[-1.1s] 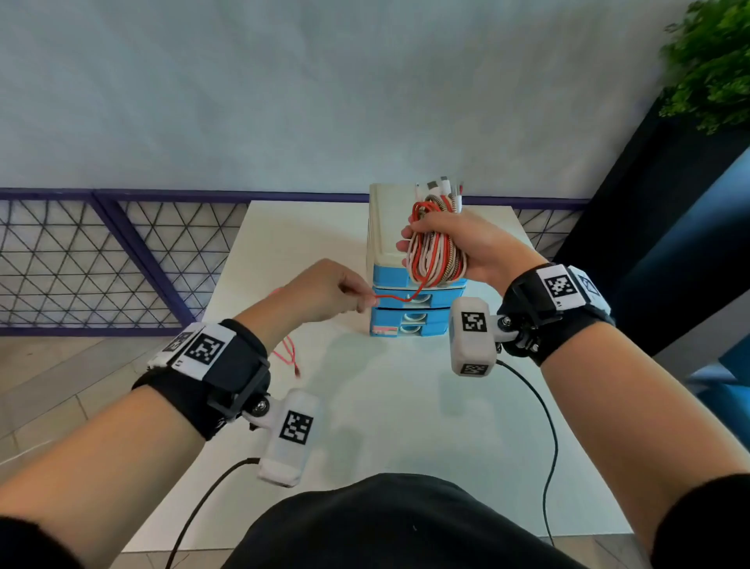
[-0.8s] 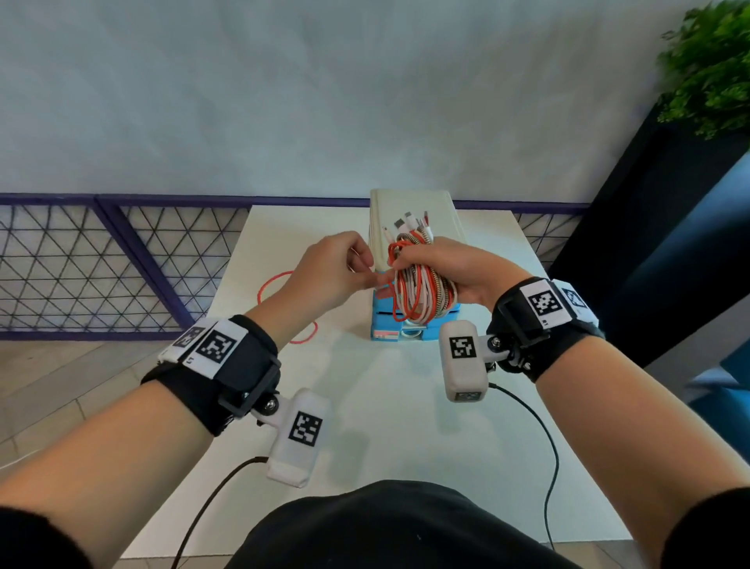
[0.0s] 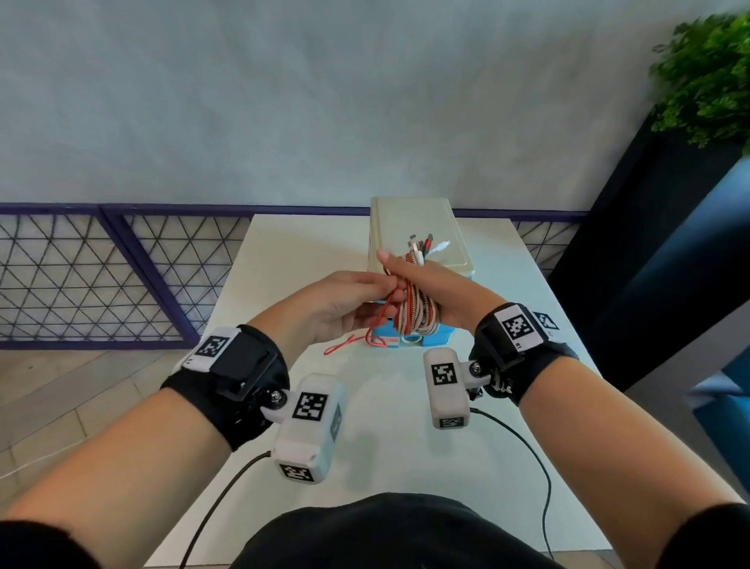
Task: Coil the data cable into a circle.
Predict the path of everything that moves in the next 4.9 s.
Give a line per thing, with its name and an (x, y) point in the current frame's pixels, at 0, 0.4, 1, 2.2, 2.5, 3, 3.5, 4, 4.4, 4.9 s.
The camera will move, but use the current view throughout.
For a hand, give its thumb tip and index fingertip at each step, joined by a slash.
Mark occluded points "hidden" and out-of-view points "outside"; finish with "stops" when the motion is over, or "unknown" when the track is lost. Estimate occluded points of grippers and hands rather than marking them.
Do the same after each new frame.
red and white data cable bundle: (415, 299) (413, 295) (426, 298) (413, 301) (428, 276) (407, 300) (408, 304) (405, 305) (400, 311) (405, 317)
left hand: (397, 284)/(404, 287) (405, 282)/(407, 303) (364, 323)/(369, 327) (406, 292)/(407, 308) (391, 330)/(384, 354) (368, 303)/(367, 308) (362, 278)/(363, 303) (355, 274)/(369, 283) (378, 283)/(382, 289) (363, 322)/(387, 259)
right hand: (373, 257)/(387, 288) (392, 271)/(394, 283) (399, 275)/(398, 282) (384, 284)/(392, 292) (409, 253)/(412, 255) (380, 280)/(381, 285) (380, 290)/(385, 296) (374, 273)/(378, 286) (373, 313)/(372, 305) (388, 326)/(385, 328)

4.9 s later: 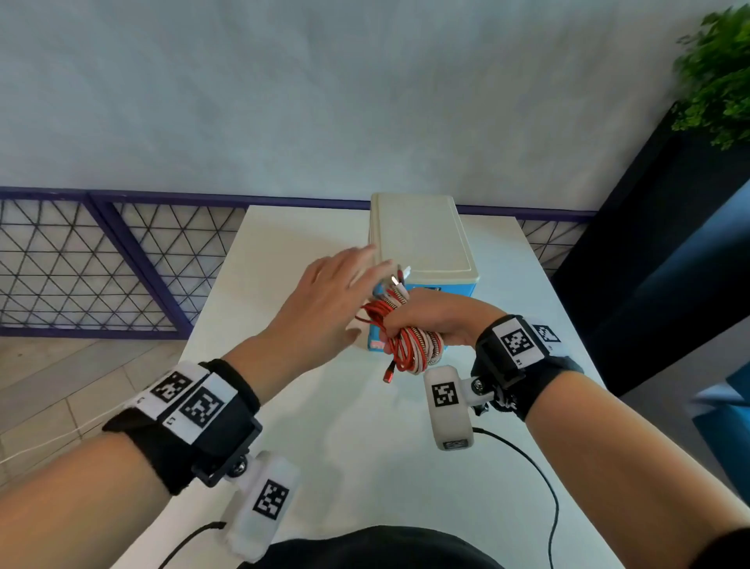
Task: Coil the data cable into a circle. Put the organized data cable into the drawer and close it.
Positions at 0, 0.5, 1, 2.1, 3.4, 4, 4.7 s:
red and white data cable bundle: (404, 328) (414, 351) (381, 329) (420, 312) (414, 304) (427, 309) (417, 308)
left hand: (359, 333)/(386, 266) (390, 331)/(387, 317) (377, 329)/(376, 305) (393, 274)/(409, 276) (412, 290)/(422, 286) (415, 297)/(411, 279) (423, 333)/(412, 261)
right hand: (385, 337)/(382, 340) (385, 356)/(380, 368) (356, 359)/(394, 315) (436, 330)/(429, 301) (430, 318)/(439, 309) (426, 314)/(453, 289) (431, 274)/(434, 274)

